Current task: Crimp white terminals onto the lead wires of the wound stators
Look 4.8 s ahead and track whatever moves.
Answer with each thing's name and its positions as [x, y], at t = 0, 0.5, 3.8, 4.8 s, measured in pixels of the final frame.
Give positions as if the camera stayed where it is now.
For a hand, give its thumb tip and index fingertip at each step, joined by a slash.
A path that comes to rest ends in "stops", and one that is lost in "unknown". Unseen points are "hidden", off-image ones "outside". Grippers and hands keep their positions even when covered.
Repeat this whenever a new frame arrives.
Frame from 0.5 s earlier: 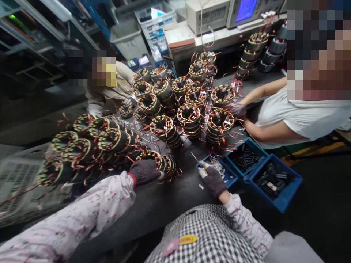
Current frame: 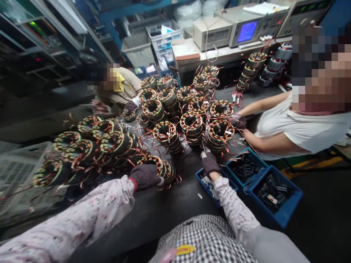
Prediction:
yellow-handled pick tool: [204, 154] [196, 148] [179, 188] [173, 188]
wound stator with copper lead wires: [151, 168] [151, 168] [146, 179] [146, 178]
left hand: [158, 180]/[153, 178] [159, 181]/[153, 177] [158, 191]/[145, 189] [156, 191]/[144, 189]
right hand: [203, 153]/[204, 149] [194, 150]/[195, 145] [179, 187]/[177, 184] [172, 186]/[169, 178]

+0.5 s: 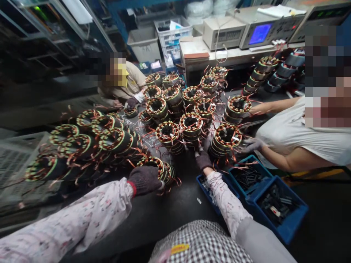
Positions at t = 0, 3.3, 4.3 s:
yellow-handled pick tool: [199, 150] [179, 193] [172, 192]
wound stator with copper lead wires: [151, 169] [146, 181] [146, 180]
left hand: [159, 183]/[153, 179] [157, 195]/[144, 191] [156, 194]/[143, 191]
right hand: [196, 153]/[197, 147] [179, 192]/[177, 188] [172, 189]/[169, 181]

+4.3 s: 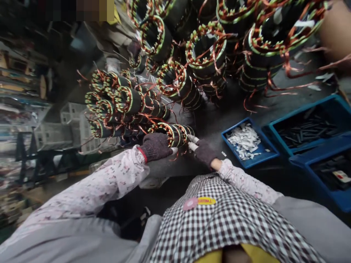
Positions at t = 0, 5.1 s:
yellow-handled pick tool: [192, 146] [210, 161]
wound stator with copper lead wires: [163, 137] [156, 166]
left hand: [175, 149]/[164, 146] [177, 176]/[181, 161]
right hand: [191, 144]/[188, 136] [117, 174]/[136, 154]

